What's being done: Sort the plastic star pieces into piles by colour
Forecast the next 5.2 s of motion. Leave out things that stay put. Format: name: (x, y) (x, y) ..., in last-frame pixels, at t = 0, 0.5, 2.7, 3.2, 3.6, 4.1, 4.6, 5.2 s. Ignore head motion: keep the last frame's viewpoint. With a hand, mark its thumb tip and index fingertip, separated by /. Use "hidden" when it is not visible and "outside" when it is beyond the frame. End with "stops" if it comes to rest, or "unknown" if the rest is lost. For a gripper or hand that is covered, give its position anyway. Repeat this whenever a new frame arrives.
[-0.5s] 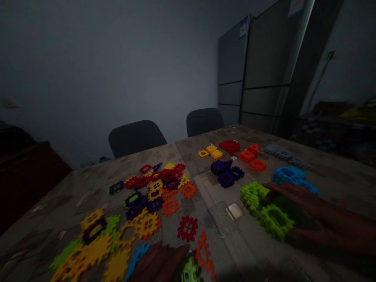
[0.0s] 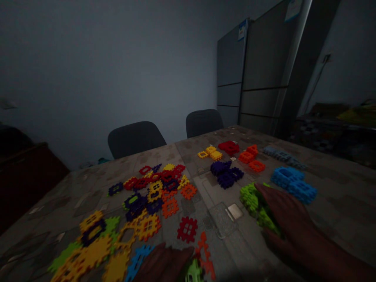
green square frame piece: (269, 220) (277, 221) (277, 221) hidden hidden hidden hidden hidden
blue square piece: (139, 260) (139, 260) (139, 260) (139, 260) (139, 260) (137, 281) outside outside
right hand: (269, 223)/(258, 190) (264, 231)/(253, 195) (291, 191)/(280, 189) unknown

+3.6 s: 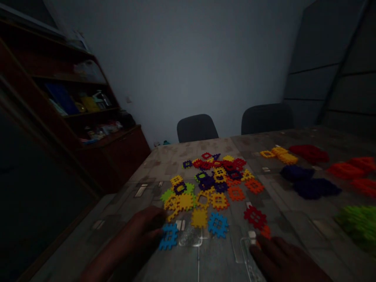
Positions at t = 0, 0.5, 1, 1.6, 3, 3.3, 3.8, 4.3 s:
blue square piece: (169, 236) (173, 239) (197, 259) (205, 268) (220, 270) (220, 267) (221, 258) (218, 257)
blue square piece: (218, 225) (216, 233) (230, 260) (232, 264) hidden hidden hidden hidden
yellow window piece: (219, 175) (219, 175) (219, 175) (219, 175) (219, 175) (219, 175) (220, 175) (220, 204)
left hand: (161, 229)/(166, 219) (169, 259)/(180, 226) outside/(198, 234) outside/(209, 241) (215, 281)/(222, 248) (215, 278)/(223, 245) (213, 270)/(220, 246) (208, 271)/(217, 243)

